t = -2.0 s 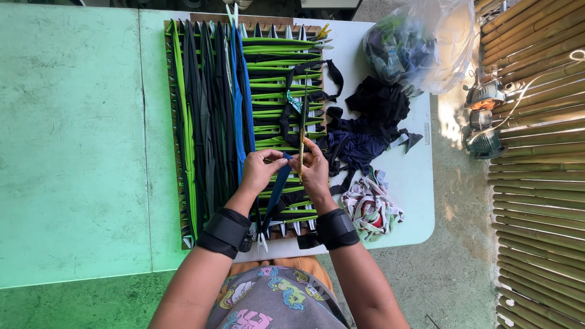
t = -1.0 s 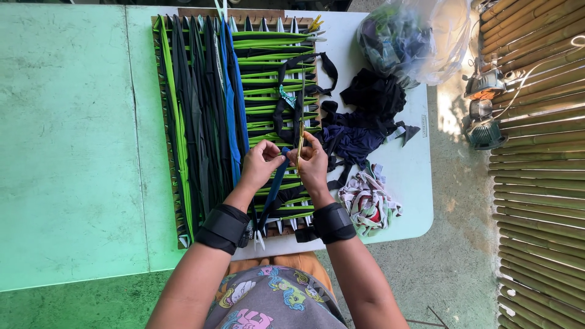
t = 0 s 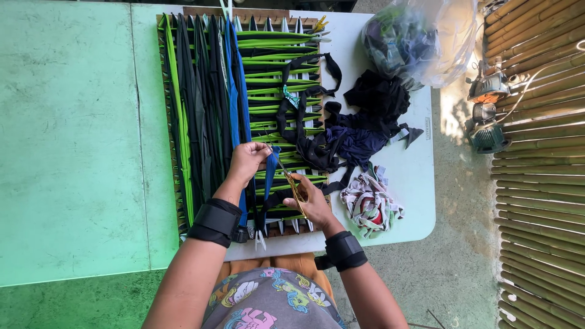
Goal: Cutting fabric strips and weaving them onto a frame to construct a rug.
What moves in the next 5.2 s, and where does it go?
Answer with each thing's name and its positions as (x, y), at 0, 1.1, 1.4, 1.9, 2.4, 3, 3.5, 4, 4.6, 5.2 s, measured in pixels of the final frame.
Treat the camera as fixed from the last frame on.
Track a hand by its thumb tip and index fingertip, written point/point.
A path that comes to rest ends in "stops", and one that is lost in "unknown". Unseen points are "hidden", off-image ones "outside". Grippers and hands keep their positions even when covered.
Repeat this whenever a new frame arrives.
gold-handled scissors: (290, 180) (280, 165) (281, 166) (282, 161) (288, 159) (292, 124) (289, 169) (284, 167) stops
left hand: (269, 149)/(271, 149) (269, 150)/(270, 150) (269, 149)/(271, 149) (273, 148)/(275, 149) (269, 149)/(272, 151) (279, 157)/(281, 151) (268, 150)/(268, 149) stops
right hand: (283, 202)/(290, 178) (280, 197)/(285, 172) (281, 195)/(284, 172) (280, 188)/(283, 170) (283, 186)/(292, 163) (282, 154)/(295, 132) (285, 193)/(293, 169) (280, 196)/(289, 169) (279, 195)/(288, 169) (274, 194)/(285, 171)

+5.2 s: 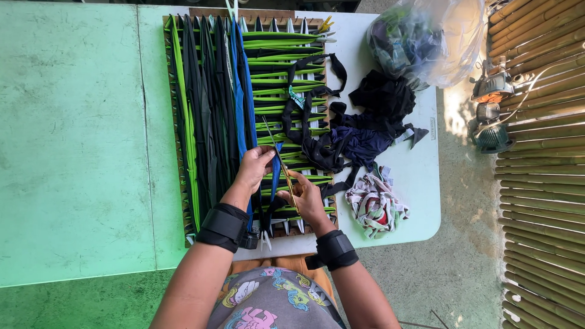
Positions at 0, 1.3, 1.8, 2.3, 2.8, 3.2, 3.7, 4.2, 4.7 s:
gold-handled scissors: (283, 167) (264, 160) stops
bright blue fabric strip: (275, 175) (251, 182) stops
black fabric strip with teal patch: (306, 110) (306, 110) (306, 110) (306, 110) (302, 129) (299, 120) stops
left hand: (273, 150)/(277, 150) (248, 148)/(247, 146) (243, 149)/(242, 147) (281, 156)/(281, 154) (318, 172)/(316, 155) (291, 146)/(269, 117) (310, 167)/(309, 158) (298, 176)/(298, 166) (322, 171)/(322, 150)
right hand: (278, 194)/(288, 172) (273, 132)/(276, 124) (284, 124)/(287, 121) (368, 132)/(369, 132) (371, 165)/(376, 162) (356, 162)/(365, 149) (322, 175)/(327, 171) (349, 142)/(349, 134) (337, 169)/(347, 156)

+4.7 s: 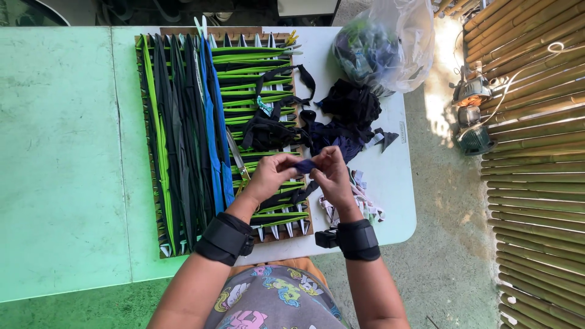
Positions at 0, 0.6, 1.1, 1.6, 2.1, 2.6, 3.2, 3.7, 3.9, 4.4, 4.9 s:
bunch of navy fabric strips: (324, 151) (304, 156) (295, 161) (271, 144) (288, 149) (264, 152) (263, 145) (265, 143) (270, 144) (263, 150) (241, 146)
left hand: (296, 173)/(296, 152) (192, 141)/(195, 146) (256, 181)/(257, 155) (181, 134)/(190, 138) (259, 167)/(255, 125) (138, 125)/(147, 126) (279, 168)/(278, 137) (241, 141)/(242, 140) (219, 137)/(221, 133) (273, 172)/(277, 152) (128, 125)/(136, 129)
right hand: (312, 170)/(321, 157) (343, 168)/(346, 158) (258, 180)/(259, 173) (346, 152)/(345, 146) (286, 161)/(281, 151) (337, 169)/(332, 160) (303, 150)/(300, 168) (336, 146)/(335, 150) (352, 146)/(351, 150) (273, 166)/(275, 150) (353, 163)/(350, 155)

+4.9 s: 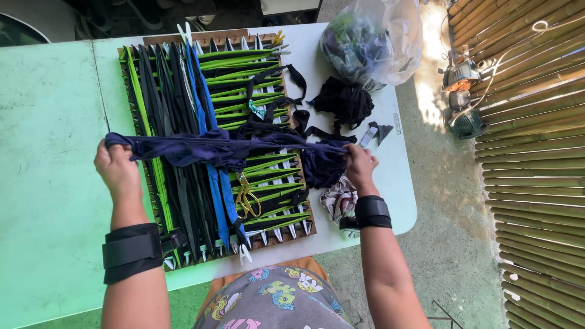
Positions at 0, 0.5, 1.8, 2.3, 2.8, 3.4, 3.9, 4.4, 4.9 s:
bunch of navy fabric strips: (233, 149) (240, 148) (243, 152) (239, 156) (241, 154) (258, 142) (239, 158) stops
left hand: (115, 139)/(124, 141) (178, 158)/(163, 137) (96, 152)/(106, 151) (167, 153)/(159, 141) (302, 174)/(306, 141) (190, 121)/(194, 135) (137, 153)/(143, 161) (308, 171)/(311, 160) (305, 154)/(300, 153)
right hand: (347, 156)/(343, 148) (342, 144)/(341, 145) (398, 162)/(399, 147) (316, 173)/(311, 155) (320, 164)/(317, 161) (392, 143)/(385, 142) (394, 155)/(396, 154) (332, 185)/(337, 166) (353, 178)/(354, 168)

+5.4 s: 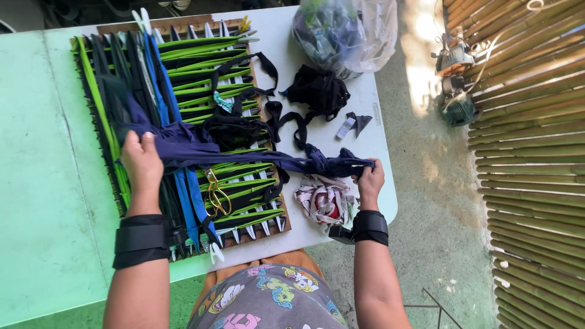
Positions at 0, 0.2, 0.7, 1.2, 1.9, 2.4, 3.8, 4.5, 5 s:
bunch of navy fabric strips: (215, 155) (215, 155) (212, 154) (226, 159) (206, 157) (193, 156) (228, 154) (248, 162) (256, 169)
black fabric strip with teal patch: (234, 123) (234, 123) (234, 123) (234, 123) (234, 123) (234, 123) (291, 88) (288, 89) (294, 91)
left hand: (146, 131)/(143, 140) (169, 140)/(167, 140) (256, 175)/(258, 150) (194, 159)/(194, 153) (181, 163)/(175, 161) (156, 160)/(149, 158) (183, 172)/(174, 168) (241, 174)/(236, 169) (200, 160)/(193, 157)
right hand: (369, 163)/(366, 159) (352, 165)/(352, 159) (265, 185)/(265, 166) (358, 156)/(356, 158) (240, 172)/(231, 141) (240, 151)/(233, 138) (296, 95)/(301, 69) (286, 103)/(273, 89) (302, 101)/(305, 69)

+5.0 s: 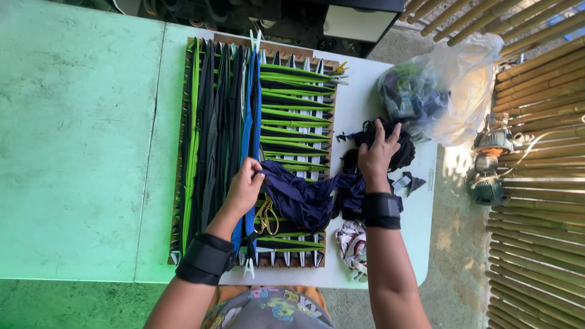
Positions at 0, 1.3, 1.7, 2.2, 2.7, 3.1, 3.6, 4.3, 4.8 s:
bright blue fabric strip: (250, 219) (250, 219) (250, 219) (250, 219) (250, 219) (250, 219) (246, 212) (263, 216) (264, 223)
bunch of navy fabric strips: (311, 196) (355, 201) (359, 202) (355, 197) stops
left hand: (263, 173)/(257, 169) (290, 191)/(307, 169) (280, 194)/(276, 189) (270, 203)/(268, 200) (269, 199)/(271, 195) (271, 198)/(270, 187) (251, 186)/(245, 185) (274, 188)/(274, 187) (283, 194)/(282, 190)
right hand: (367, 146)/(381, 120) (293, 185)/(296, 177) (314, 188)/(315, 199) (334, 192)/(337, 205) (313, 207)/(314, 194) (275, 208)/(274, 186) (302, 195)/(303, 192) (297, 192)/(296, 191) (287, 192)/(285, 192)

